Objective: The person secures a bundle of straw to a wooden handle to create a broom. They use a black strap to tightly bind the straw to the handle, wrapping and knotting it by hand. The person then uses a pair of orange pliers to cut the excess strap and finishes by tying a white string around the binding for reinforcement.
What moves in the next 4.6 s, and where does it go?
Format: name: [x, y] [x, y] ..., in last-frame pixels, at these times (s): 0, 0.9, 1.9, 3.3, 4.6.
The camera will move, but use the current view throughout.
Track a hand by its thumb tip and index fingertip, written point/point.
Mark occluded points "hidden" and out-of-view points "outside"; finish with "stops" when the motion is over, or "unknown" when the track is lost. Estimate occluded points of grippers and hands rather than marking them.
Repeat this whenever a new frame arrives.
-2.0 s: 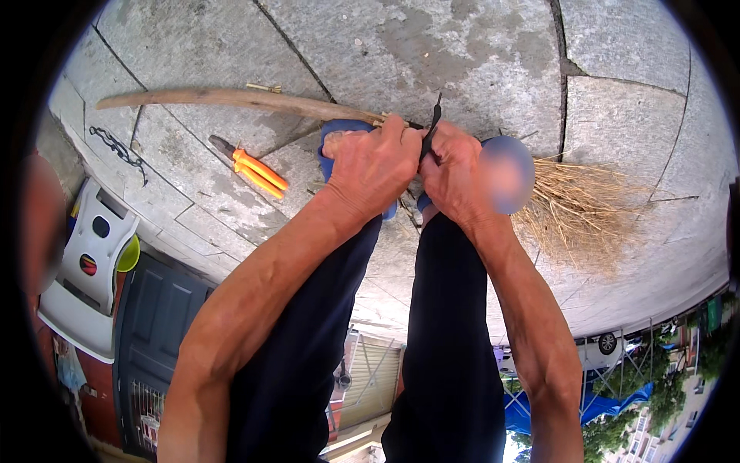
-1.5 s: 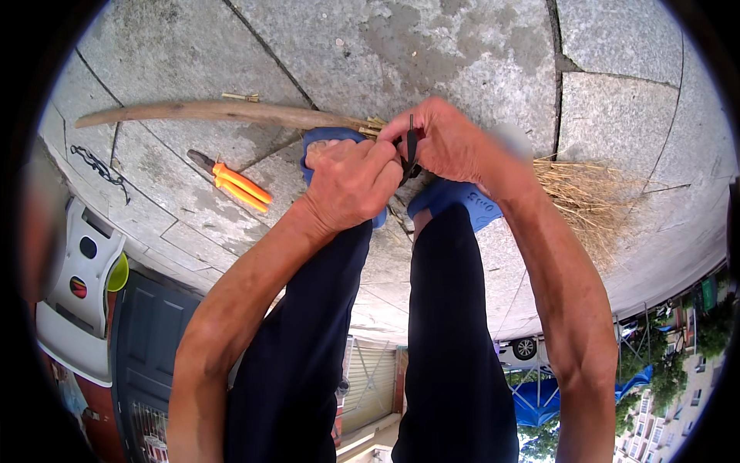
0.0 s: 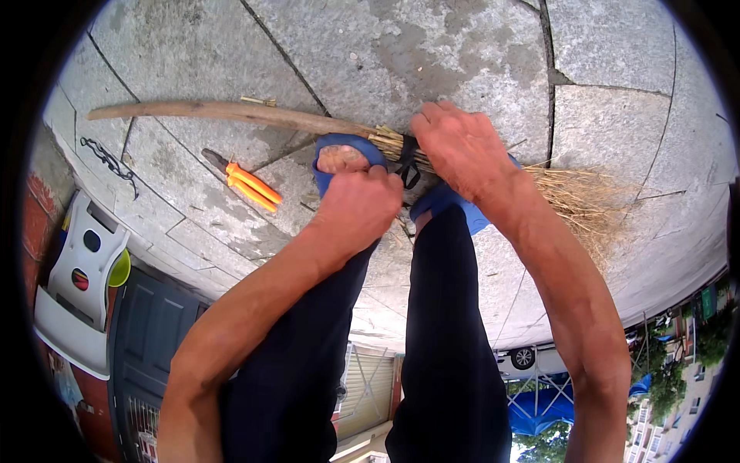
straw broom with wooden handle: [387, 142] [387, 142] [387, 142] [447, 156] outside
black strap: [408, 156] [407, 157] [405, 153] [428, 151] outside
white string: hidden hidden hidden [476, 151] outside
left hand: [384, 193]/[384, 191] [372, 198]/[368, 192] [295, 164]/[296, 150] [240, 131]/[237, 114] outside
right hand: [435, 141]/[429, 135] [429, 140]/[421, 133] [476, 161]/[473, 150] [407, 392]/[405, 390] outside

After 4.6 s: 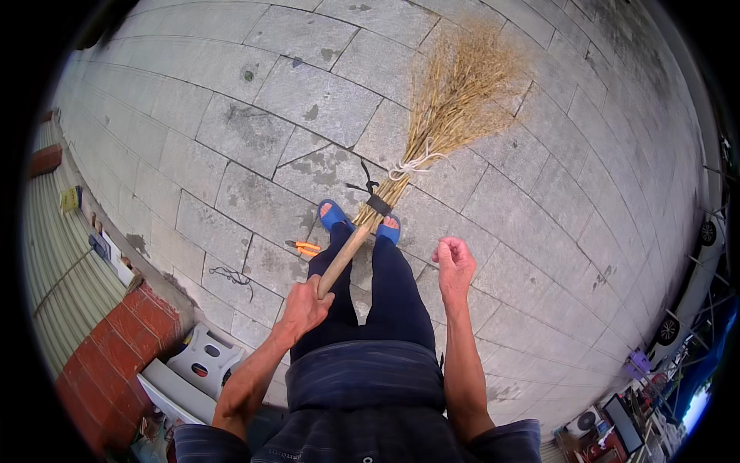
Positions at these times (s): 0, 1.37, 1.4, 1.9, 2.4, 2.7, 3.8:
straw broom with wooden handle: [385, 194] [411, 252] [411, 254] [404, 261] [402, 270] [394, 268] [365, 211]
black strap: [377, 201] [412, 251] [412, 253] [407, 261] [406, 268] [393, 266] [357, 211]
white string: [408, 168] [443, 236] [444, 238] [438, 243] hidden hidden [386, 207]
left hand: [332, 294]/[320, 291] [307, 296]/[310, 284] [307, 296]/[310, 285] [309, 304]/[311, 293] [311, 305]/[314, 296] [308, 297]/[312, 288] [292, 246]/[293, 242]
right hand: [442, 243]/[439, 244] [442, 238]/[439, 251] [439, 240]/[438, 253] [431, 256]/[431, 263] [423, 252]/[428, 254] [403, 252]/[406, 252] [396, 222]/[404, 207]

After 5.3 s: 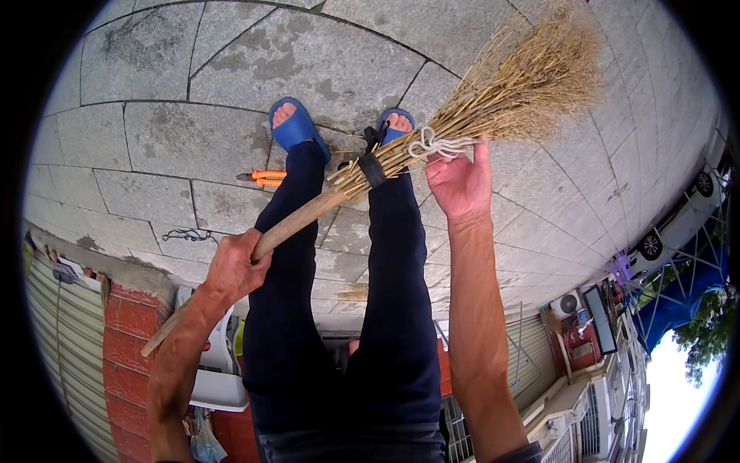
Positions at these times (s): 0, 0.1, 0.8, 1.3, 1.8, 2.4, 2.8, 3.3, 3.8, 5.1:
straw broom with wooden handle: [387, 160] [384, 155] [396, 91] [377, 63] [393, 61] [393, 61] [399, 30] [396, 13] [392, 37] [390, 37]
black strap: [371, 166] [369, 161] [382, 87] [369, 63] [387, 54] [389, 51] [387, 24] [380, 11] [379, 34] [377, 35]
white string: [432, 144] [430, 140] [435, 86] [406, 62] [403, 66] [404, 61] [417, 33] [420, 16] [414, 35] [407, 32]
left hand: [268, 250]/[255, 249] [267, 248]/[254, 248] [246, 132]/[250, 117] [275, 72]/[284, 58] [383, 70]/[376, 58] [384, 50]/[385, 48] [391, 17]/[389, 19] outside [399, 22]/[400, 21] [400, 14]/[394, 20]
right hand: [486, 136]/[454, 129] [479, 140]/[457, 132] [460, 110]/[459, 115] [412, 78]/[415, 75] [419, 87]/[422, 82] [418, 80]/[418, 76] [440, 29]/[439, 23] outside [386, 4]/[395, 14] [405, 16]/[405, 17]

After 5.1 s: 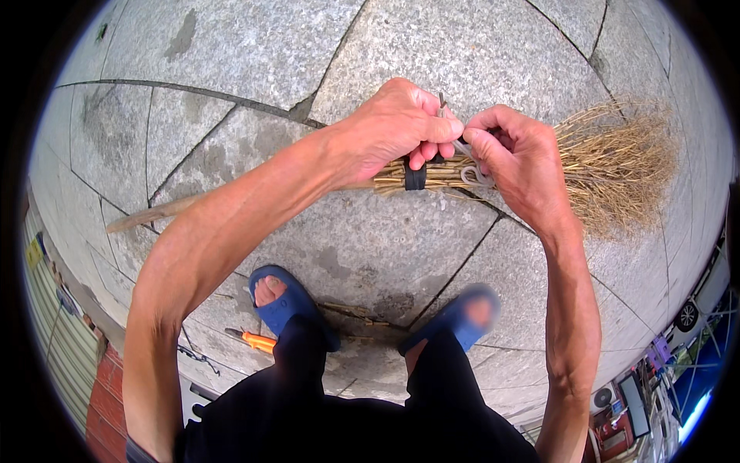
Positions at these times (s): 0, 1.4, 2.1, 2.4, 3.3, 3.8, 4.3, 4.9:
straw broom with wooden handle: [439, 175] [444, 170] [431, 168] [426, 169] [428, 168] [417, 172] [411, 176] [424, 178]
black strap: [415, 175] [452, 153] [455, 136] [443, 144] [407, 171] [407, 172] [398, 171] [401, 184]
white string: [474, 172] [474, 172] [469, 174] [464, 174] [465, 168] [456, 174] [447, 179] [457, 179]
left hand: [460, 129]/[449, 142] [445, 132]/[451, 129] [432, 140]/[449, 131] [428, 145]/[447, 133] [395, 149]/[400, 150] [389, 152]/[393, 155] [395, 145]/[382, 147] [451, 141]/[448, 148]
right hand: [471, 135]/[471, 136] [474, 152]/[481, 163] [467, 149]/[438, 95] [447, 148]/[431, 137] [480, 149]/[488, 153] [464, 171]/[457, 162] [484, 194]/[480, 181] [479, 179]/[486, 178]

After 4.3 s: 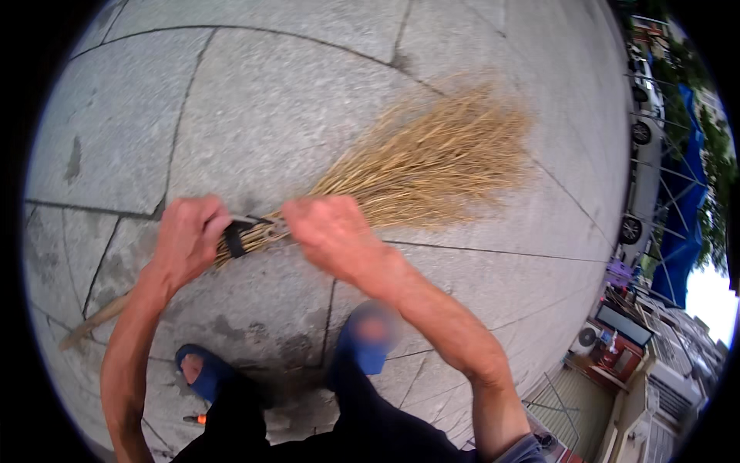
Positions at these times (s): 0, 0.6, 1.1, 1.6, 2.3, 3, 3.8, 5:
straw broom with wooden handle: [254, 236] [257, 236] [264, 243] [277, 240] [259, 246] [261, 241] [276, 237] [270, 239]
black strap: [235, 237] [237, 247] [245, 250] [277, 207] [241, 251] [243, 248] hidden [275, 212]
left hand: [227, 217]/[219, 222] [262, 199]/[261, 205] [277, 207]/[275, 213] [279, 215]/[279, 223] [274, 210]/[277, 216] [265, 220]/[268, 220] [258, 216]/[259, 215] [262, 214]/[253, 220]
right hand: [312, 229]/[303, 219] [297, 219]/[304, 215] [291, 216]/[299, 225] [284, 195]/[290, 197] [276, 225]/[276, 224] [285, 215]/[289, 215] [290, 210]/[293, 216] [290, 210]/[294, 209]

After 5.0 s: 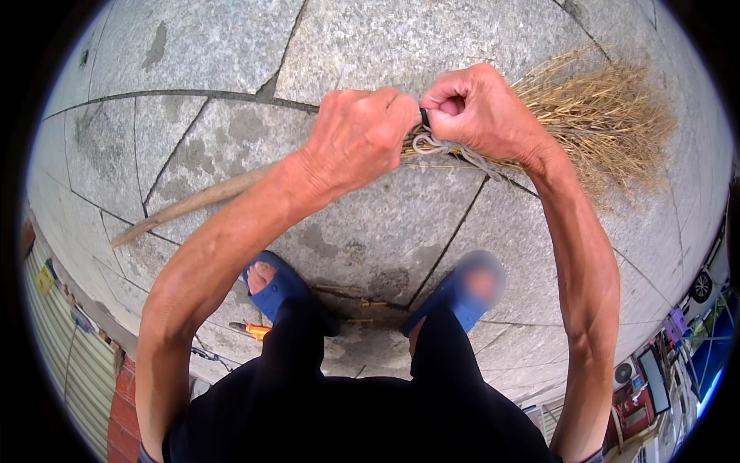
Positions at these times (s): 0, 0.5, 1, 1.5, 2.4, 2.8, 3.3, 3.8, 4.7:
black strap: [423, 118] [422, 119] [420, 121] [415, 127] [420, 129] [424, 123] [373, 162] [373, 152] [374, 162]
left hand: [406, 116]/[394, 120] [405, 115]/[392, 117] [395, 117]/[393, 115] [394, 132]/[404, 120] [391, 124]/[406, 119] [397, 127]/[400, 124] [400, 119]/[396, 118] [401, 117]/[397, 124] [402, 128]/[407, 125]

